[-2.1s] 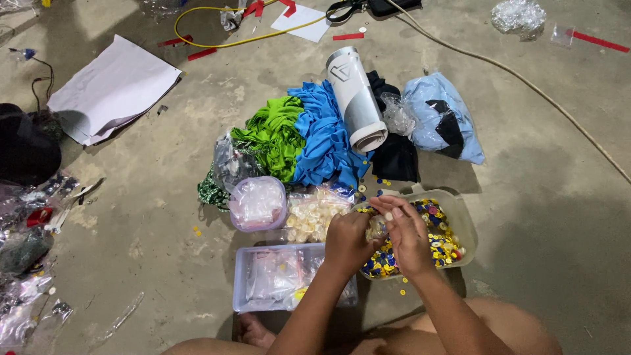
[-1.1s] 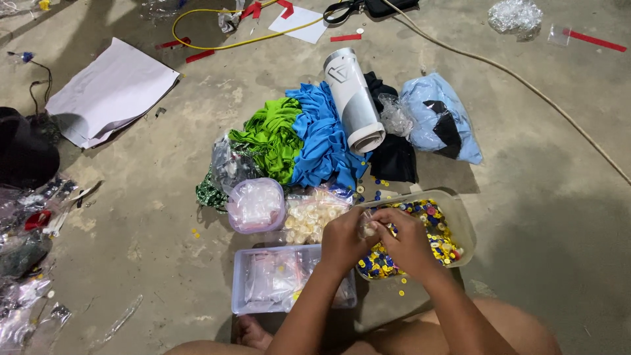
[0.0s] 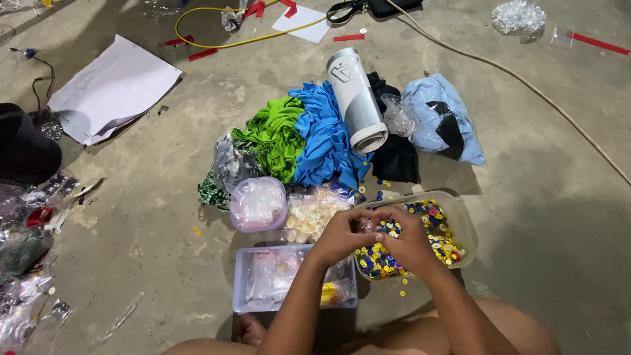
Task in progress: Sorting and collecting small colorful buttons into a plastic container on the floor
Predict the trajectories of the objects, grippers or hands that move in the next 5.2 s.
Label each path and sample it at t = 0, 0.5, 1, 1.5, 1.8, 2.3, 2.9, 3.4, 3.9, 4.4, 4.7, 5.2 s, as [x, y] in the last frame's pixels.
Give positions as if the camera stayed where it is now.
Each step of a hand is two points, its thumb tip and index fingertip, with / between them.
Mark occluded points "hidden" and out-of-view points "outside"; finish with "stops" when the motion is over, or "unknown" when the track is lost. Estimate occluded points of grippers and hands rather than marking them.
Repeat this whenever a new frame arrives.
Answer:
small clear plastic bag: [365, 226] [345, 207] [345, 210] [350, 213] [360, 217] [365, 219] [364, 215] [370, 221] [352, 212] [355, 212] [352, 210] [357, 213]
left hand: [383, 241]/[380, 216] [355, 205]/[351, 186] [354, 203]/[348, 204] [362, 209]/[350, 213] [366, 216]/[359, 223] [365, 214]/[361, 214] [379, 231]/[361, 195] [382, 234]/[373, 198] [366, 216]/[349, 186] [365, 217]/[352, 187] [363, 216]/[350, 188] [368, 219]/[357, 190]
right hand: [372, 231]/[372, 219] [377, 246]/[368, 227] [414, 226]/[408, 214] [409, 242]/[405, 239] [398, 216]/[394, 212] [382, 226]/[380, 225] [394, 208]/[389, 204] [405, 209]/[405, 194] [381, 247]/[377, 232] [367, 255]/[363, 237] [402, 233]/[393, 225] [369, 251]/[365, 240]

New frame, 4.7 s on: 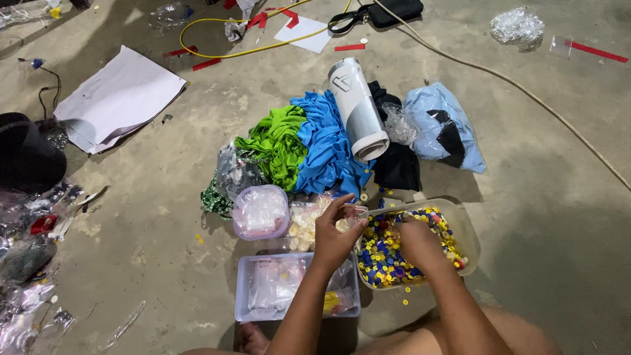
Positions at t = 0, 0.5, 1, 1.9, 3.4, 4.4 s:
right hand: [405, 239]/[396, 232] [372, 258]/[368, 247] [364, 255]/[363, 246] [377, 257]/[377, 258] [379, 239]/[379, 235] [377, 260]/[364, 240]

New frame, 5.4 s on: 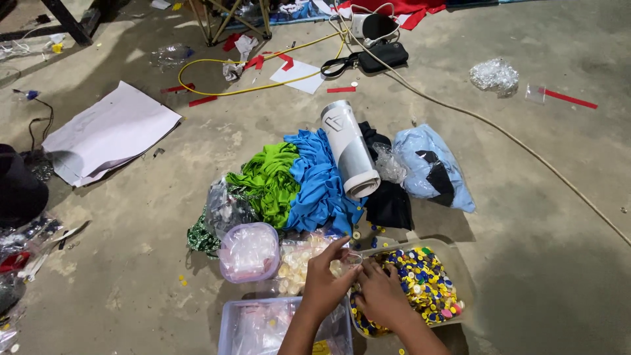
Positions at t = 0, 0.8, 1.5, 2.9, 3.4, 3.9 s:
right hand: [354, 296]/[352, 266] [353, 296]/[349, 270] [358, 316]/[347, 281] [360, 291]/[359, 286] [380, 271]/[380, 273] [357, 294]/[358, 290]

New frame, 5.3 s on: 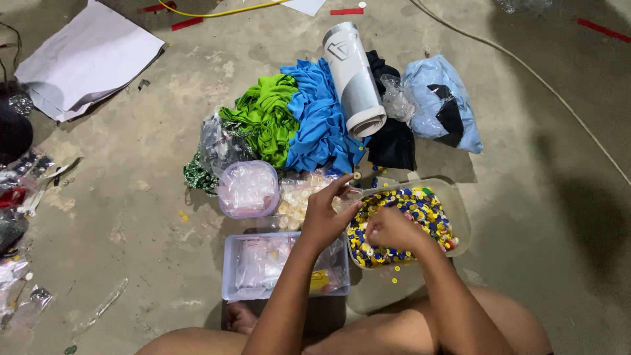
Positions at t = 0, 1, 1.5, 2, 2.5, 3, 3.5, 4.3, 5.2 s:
handful of cream-white buttons: hidden hidden hidden [370, 217] [373, 211] [386, 206] hidden hidden [392, 208]
right hand: [367, 238]/[365, 240] [371, 256]/[367, 249] [363, 226]/[362, 222] [367, 215]/[366, 210] [375, 209]/[374, 208] [395, 205]/[396, 209] [379, 207]/[379, 211] [390, 190]/[392, 200] [392, 190]/[385, 194]

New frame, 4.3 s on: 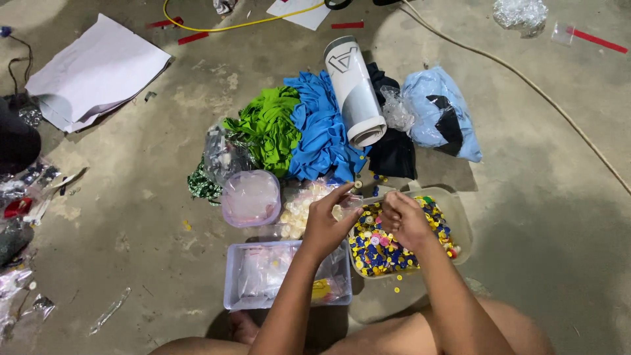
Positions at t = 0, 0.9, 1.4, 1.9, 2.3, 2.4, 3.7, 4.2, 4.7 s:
small clear plastic bag: [348, 205] [348, 204] [348, 205] [347, 204] [348, 204] [348, 205] [348, 207] [348, 208] [358, 214]
left hand: [359, 211]/[355, 183] [360, 211]/[354, 181] [360, 209]/[354, 181] [359, 210]/[353, 180] [359, 211]/[354, 182] [360, 212]/[354, 182] [360, 213]/[355, 183] [361, 213]/[355, 184] [371, 223]/[364, 190]
right hand: [390, 197]/[392, 207] [391, 197]/[384, 201] [364, 223]/[364, 219] [367, 207]/[363, 205] [375, 213]/[371, 214] [367, 229]/[369, 230] [363, 246]/[367, 242] [374, 228]/[380, 229] [408, 198]/[397, 194]

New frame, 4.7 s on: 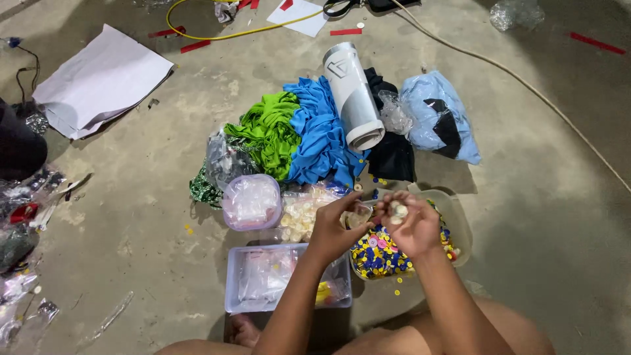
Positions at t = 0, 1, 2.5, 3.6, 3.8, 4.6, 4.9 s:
small clear plastic bag: [358, 216] [375, 225] [354, 212] [367, 226] [366, 224] [368, 221] [365, 215]
left hand: [371, 225]/[364, 192] [385, 234]/[382, 202] [369, 217]/[362, 189] [377, 236]/[374, 193] [378, 234]/[374, 192] [370, 237]/[371, 189] [361, 227]/[363, 195]
right hand: [408, 200]/[397, 196] [400, 202]/[387, 211] [359, 233]/[368, 236] [368, 215]/[365, 213] [366, 216]/[362, 213] [371, 211]/[365, 210] [399, 204]/[394, 196]

